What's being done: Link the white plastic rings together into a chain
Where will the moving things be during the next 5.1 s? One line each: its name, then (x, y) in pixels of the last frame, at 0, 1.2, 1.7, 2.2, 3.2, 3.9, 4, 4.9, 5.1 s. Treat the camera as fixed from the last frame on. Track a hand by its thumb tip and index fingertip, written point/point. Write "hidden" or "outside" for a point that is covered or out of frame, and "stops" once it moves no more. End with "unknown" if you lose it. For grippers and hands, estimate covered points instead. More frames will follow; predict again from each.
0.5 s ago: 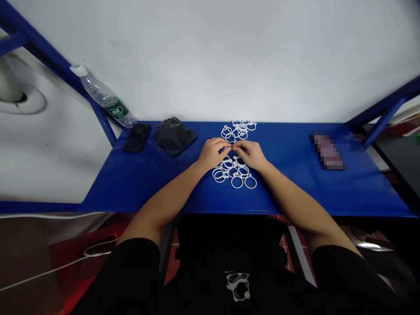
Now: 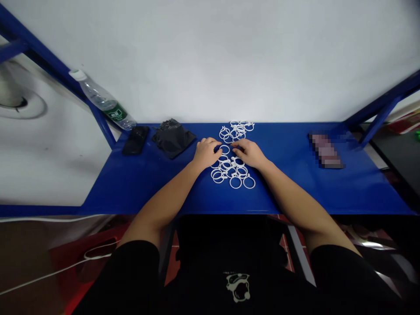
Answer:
white plastic ring: (224, 150) (232, 151) (235, 154) hidden hidden hidden hidden hidden hidden
white plastic ring: (228, 139) (228, 139) (232, 140) (229, 145) (234, 152) hidden hidden hidden hidden
white plastic ring: hidden hidden hidden (239, 139) (237, 140) (225, 145) (226, 149) (233, 152) hidden
white plastic ring: hidden hidden hidden hidden hidden (243, 138) (243, 138) (233, 137) (225, 143)
left hand: (220, 149)/(222, 146) (228, 148)/(227, 151) (230, 151)/(230, 154) (227, 148)/(227, 150) (228, 151)/(229, 153) (228, 149)/(229, 152) (226, 149)/(228, 151) stops
right hand: (234, 150)/(229, 147) (237, 147)/(230, 141) (238, 142)/(235, 140) (230, 148)/(228, 148) (244, 142)/(243, 142) (231, 149)/(231, 151) (233, 149)/(230, 151) (237, 140)/(239, 141) (227, 149)/(231, 150)

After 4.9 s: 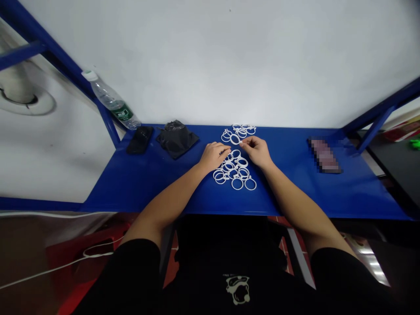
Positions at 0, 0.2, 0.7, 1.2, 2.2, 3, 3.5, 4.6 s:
white plastic ring: (235, 139) (227, 145) (232, 147) (233, 152) hidden hidden hidden hidden
white plastic ring: (226, 137) (226, 137) (226, 137) (223, 144) (229, 150) hidden hidden hidden
white plastic ring: hidden (241, 134) (241, 134) (241, 134) (241, 134) (242, 134) (242, 141) (233, 151)
left hand: (230, 150)/(231, 150) (230, 150)/(231, 150) (226, 145)/(228, 140) (224, 149)/(221, 150) (231, 152)/(234, 144) (235, 156)/(235, 154) (233, 152)/(232, 151) (232, 148)/(230, 150)
right hand: (239, 143)/(241, 144) (230, 150)/(233, 152) (238, 148)/(239, 149) (241, 151)/(236, 151) (234, 147)/(232, 148) (241, 144)/(239, 133) (241, 145)/(238, 137) (233, 149)/(231, 151)

